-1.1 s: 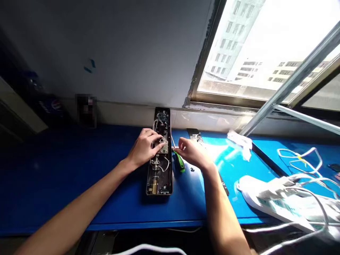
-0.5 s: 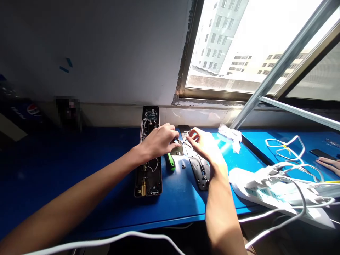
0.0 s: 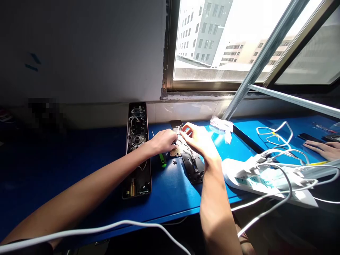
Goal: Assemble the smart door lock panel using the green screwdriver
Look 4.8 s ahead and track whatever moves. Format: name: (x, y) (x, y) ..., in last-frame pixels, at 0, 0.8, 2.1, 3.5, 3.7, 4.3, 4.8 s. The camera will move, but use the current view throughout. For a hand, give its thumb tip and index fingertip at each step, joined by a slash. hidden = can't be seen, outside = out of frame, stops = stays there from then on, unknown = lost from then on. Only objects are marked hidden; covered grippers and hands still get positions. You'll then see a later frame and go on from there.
green and black screwdriver: (163, 159) (163, 159) (163, 159) (163, 159) (163, 159) (163, 138) (127, 111)
left hand: (175, 147)/(173, 145) (167, 141)/(168, 139) (165, 146)/(162, 147) (150, 143)/(150, 141) (137, 142)/(140, 139) (130, 140)/(135, 138) (122, 150)/(129, 143)
right hand: (181, 133)/(182, 135) (176, 136)/(176, 137) (174, 132)/(174, 134) (163, 140)/(162, 141) (157, 150)/(161, 151) (159, 137)/(161, 134) (117, 107)/(116, 95)

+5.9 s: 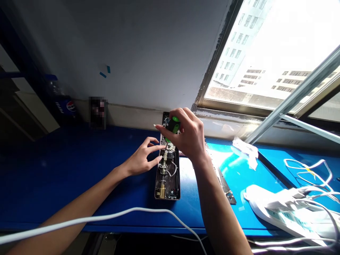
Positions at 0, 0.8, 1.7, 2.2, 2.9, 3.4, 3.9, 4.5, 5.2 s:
green and black screwdriver: (173, 128) (175, 129) (177, 129) (178, 129) (177, 128) (178, 125) (206, 131) (229, 140) (231, 137)
left hand: (161, 157)/(165, 148) (161, 158)/(167, 145) (162, 158)/(166, 146) (162, 158)/(166, 145) (162, 158)/(165, 145) (164, 155)/(164, 150) (173, 154)/(175, 153) (191, 165)/(190, 170) (191, 166)/(192, 167)
right hand: (159, 124)/(168, 121) (165, 125)/(159, 121) (172, 131)/(160, 119) (166, 128)/(165, 123) (169, 128)/(164, 122) (176, 126)/(166, 119) (199, 134)/(192, 125) (220, 144)/(213, 133) (223, 142)/(215, 129)

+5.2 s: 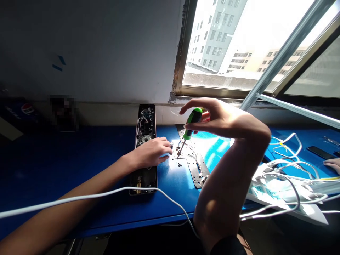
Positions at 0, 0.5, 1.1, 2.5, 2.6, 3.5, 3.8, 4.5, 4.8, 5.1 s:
green and black screwdriver: (192, 123) (147, 107) (128, 120) (130, 126) (132, 127) (132, 127) (132, 126) (133, 124) (130, 125) (130, 124)
left hand: (169, 157)/(170, 158) (127, 142)/(132, 139) (130, 150)/(138, 147) stops
right hand: (187, 128)/(181, 116) (142, 112)/(133, 97) (126, 123)/(118, 115) (115, 126)/(119, 125) (122, 124)/(118, 125) (125, 126)/(119, 125) (116, 125)/(119, 121) (125, 130)/(119, 122) (127, 130)/(114, 121) (126, 124)/(115, 118)

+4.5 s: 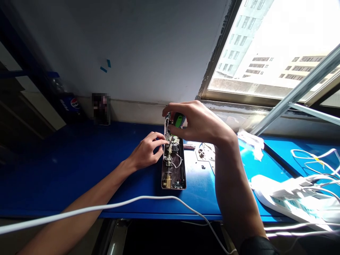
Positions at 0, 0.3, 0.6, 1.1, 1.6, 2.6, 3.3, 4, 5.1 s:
green and black screwdriver: (177, 123) (175, 124) (176, 122) (189, 115) (224, 130) (223, 123) (194, 121) stops
left hand: (162, 147)/(169, 145) (162, 146)/(169, 144) (162, 147)/(170, 145) (167, 146)/(168, 146) (192, 155)/(193, 159) (194, 146)/(198, 147) (170, 146)/(179, 144) stops
right hand: (171, 127)/(164, 119) (173, 127)/(161, 118) (173, 122)/(163, 116) (187, 118)/(175, 110) (217, 135)/(211, 125) (218, 128)/(211, 120) (189, 124)/(186, 122) (181, 121)/(185, 125) (182, 119)/(183, 123)

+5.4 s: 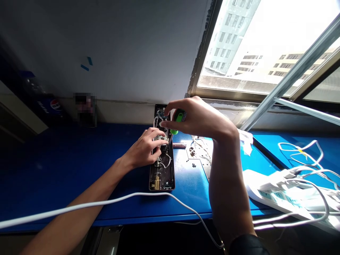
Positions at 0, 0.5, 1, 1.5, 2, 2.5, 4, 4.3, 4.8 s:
green and black screwdriver: (177, 121) (178, 123) (177, 122) (177, 121) (182, 112) (207, 124) (214, 127) stops
left hand: (159, 147)/(168, 145) (159, 147)/(168, 145) (159, 147)/(168, 145) (159, 147)/(169, 145) (168, 148)/(167, 149) (176, 149)/(178, 150) (189, 163)/(191, 162) (189, 160)/(191, 163) (188, 160)/(190, 163)
right hand: (165, 124)/(166, 120) (168, 119)/(166, 122) (172, 125)/(161, 116) (168, 123)/(166, 120) (179, 114)/(170, 109) (202, 128)/(194, 119) (210, 131)/(204, 122) stops

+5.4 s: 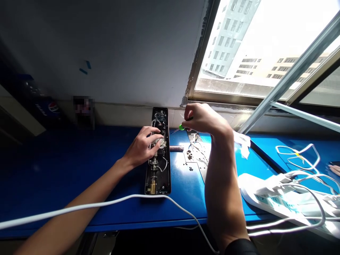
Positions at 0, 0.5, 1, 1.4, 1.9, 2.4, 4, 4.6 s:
green and black screwdriver: (186, 125) (176, 149) (176, 163) stops
left hand: (161, 140)/(164, 138) (155, 142)/(159, 138) (156, 143)/(161, 139) (155, 141)/(160, 138) (156, 142)/(161, 137) (155, 143)/(161, 135) (154, 138)/(159, 133) (158, 122)/(162, 122)
right hand: (185, 127)/(185, 123) (172, 154)/(170, 147) (168, 151)/(169, 151) (170, 153)/(171, 154) (170, 149)/(172, 145) unknown

